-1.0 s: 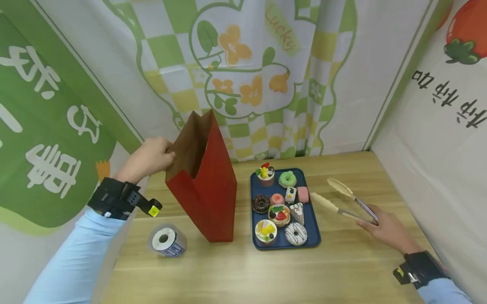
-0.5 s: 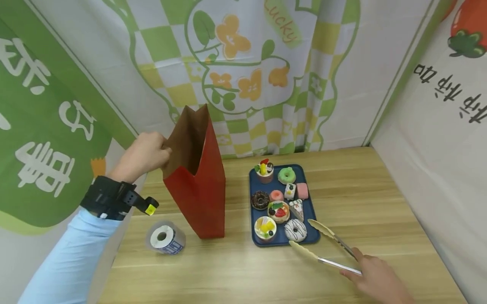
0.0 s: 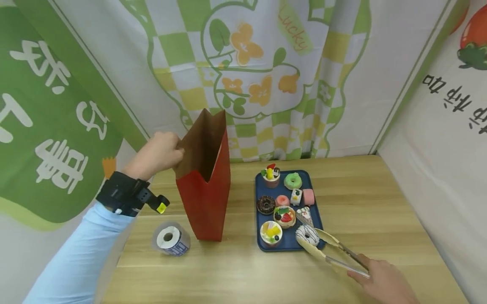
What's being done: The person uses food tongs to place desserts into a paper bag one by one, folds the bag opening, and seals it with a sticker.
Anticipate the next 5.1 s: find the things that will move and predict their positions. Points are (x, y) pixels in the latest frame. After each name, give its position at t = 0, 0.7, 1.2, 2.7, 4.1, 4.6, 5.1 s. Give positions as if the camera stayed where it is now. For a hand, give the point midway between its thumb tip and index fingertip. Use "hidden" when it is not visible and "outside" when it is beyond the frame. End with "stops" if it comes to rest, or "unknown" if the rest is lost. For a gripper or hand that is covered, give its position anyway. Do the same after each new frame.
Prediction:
red paper bag: (205, 177) (202, 183) (201, 181) (209, 192) (206, 184) stops
metal tongs with cream tips: (335, 253) (327, 207) (332, 200) (224, 164) (318, 232) (319, 234) (331, 177)
white donut with chocolate drizzle: (307, 236) (288, 195) (293, 185) hidden hidden hidden hidden
fruit tart with red and green topping: (285, 217) (285, 217) (285, 217) (285, 217) (285, 217) (291, 217) (295, 154)
left hand: (171, 155) (172, 161) (169, 159) (189, 161) (174, 160) (175, 161) (178, 162)
right hand: (343, 262) (337, 211) (343, 204) (223, 153) (323, 237) (324, 238) (344, 185)

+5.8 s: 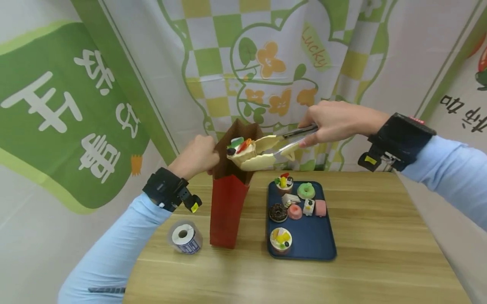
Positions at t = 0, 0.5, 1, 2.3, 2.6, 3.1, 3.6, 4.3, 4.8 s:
red paper bag: (231, 187) (236, 193) (241, 196) (228, 186) (227, 185) (226, 185) (229, 187) (231, 193) (235, 199)
metal tongs with cream tips: (279, 146) (260, 154) (248, 173) (328, 220) (341, 224) (345, 211) (358, 185) (263, 143) (247, 166)
fruit tart with red and green topping: (241, 149) (242, 163) hidden hidden hidden hidden hidden hidden hidden
pink roll cake: (320, 208) (320, 208) (320, 208) (320, 208) (320, 208) (322, 206) (324, 172) (235, 153) hidden
left hand: (208, 159) (220, 160) (223, 162) (198, 158) (199, 157) (196, 159) (200, 159) (207, 161) (215, 162)
right hand: (291, 138) (264, 142) (250, 159) (340, 223) (347, 229) (352, 215) (367, 191) (278, 138) (247, 153)

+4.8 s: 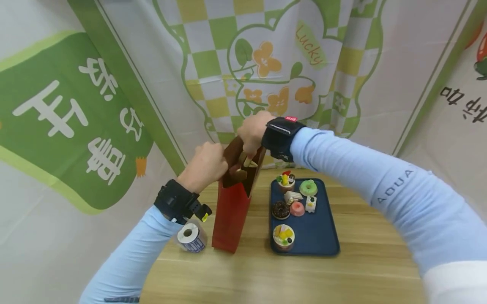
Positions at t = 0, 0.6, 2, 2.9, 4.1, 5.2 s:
red paper bag: (234, 196) (233, 193) (227, 183) (233, 184) (235, 193) (234, 183)
metal tongs with cream tips: (246, 164) (246, 157) (338, 206) (335, 154) (247, 163) (330, 199)
white roll cake with fruit topping: (310, 203) (310, 203) (312, 202) (297, 143) hidden hidden
left hand: (214, 161) (208, 161) (197, 156) (208, 158) (218, 160) (211, 159)
right hand: (245, 151) (251, 147) (341, 208) (348, 159) (246, 152) (338, 204)

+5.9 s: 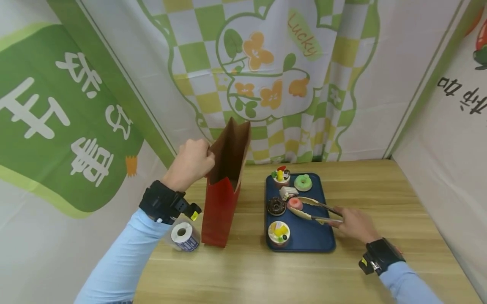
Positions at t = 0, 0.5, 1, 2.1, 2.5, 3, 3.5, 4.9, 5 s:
red paper bag: (224, 183) (225, 185) (227, 190) (226, 190) (226, 187) (226, 184) (225, 185) (228, 193) (228, 193)
metal tongs with cream tips: (317, 212) (335, 181) (273, 139) (254, 146) (312, 178) (299, 202) (294, 200) (259, 142) (252, 144)
small pink donut: (295, 204) (301, 168) (241, 147) hidden hidden hidden hidden hidden hidden
chocolate donut: (276, 206) (276, 206) (276, 206) (276, 206) (276, 206) (276, 206) (275, 204) (235, 158) (231, 160)
left hand: (202, 158) (203, 158) (209, 159) (207, 159) (206, 158) (206, 159) (207, 159) (212, 161) (212, 161)
right hand: (322, 215) (344, 188) (285, 136) (265, 144) (324, 186) (304, 200) (298, 199) (267, 135) (259, 137)

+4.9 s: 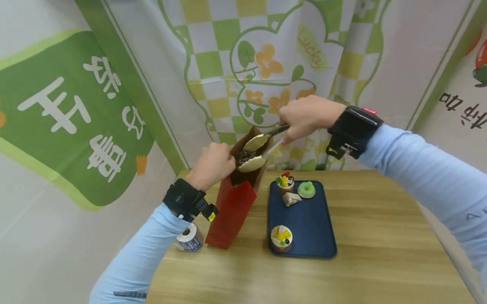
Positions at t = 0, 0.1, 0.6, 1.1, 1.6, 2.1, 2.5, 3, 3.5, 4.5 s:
metal tongs with cream tips: (268, 144) (261, 147) (249, 166) (272, 146) (339, 163) (331, 190) (329, 192) (341, 154) (277, 143) (261, 152)
green donut: (307, 190) (307, 190) (307, 190) (307, 190) (307, 190) (307, 190) (307, 186) (309, 138) (252, 152) hidden
right hand: (276, 138) (268, 140) (251, 154) (282, 145) (349, 169) (336, 193) (333, 194) (353, 161) (291, 140) (271, 150)

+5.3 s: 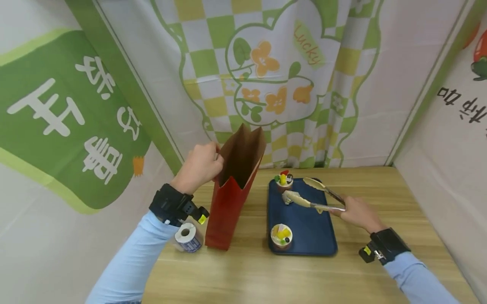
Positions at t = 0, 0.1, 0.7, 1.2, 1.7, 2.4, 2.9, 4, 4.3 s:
metal tongs with cream tips: (320, 198) (315, 201) (316, 200) (320, 146) (261, 146) (249, 157) (267, 146) (307, 243) (306, 240)
triangular white cake slice: (290, 197) (290, 197) (294, 193) (284, 136) (239, 156) hidden hidden hidden hidden
right hand: (324, 204) (318, 205) (322, 205) (332, 156) (272, 144) (253, 146) (280, 145) (315, 245) (315, 242)

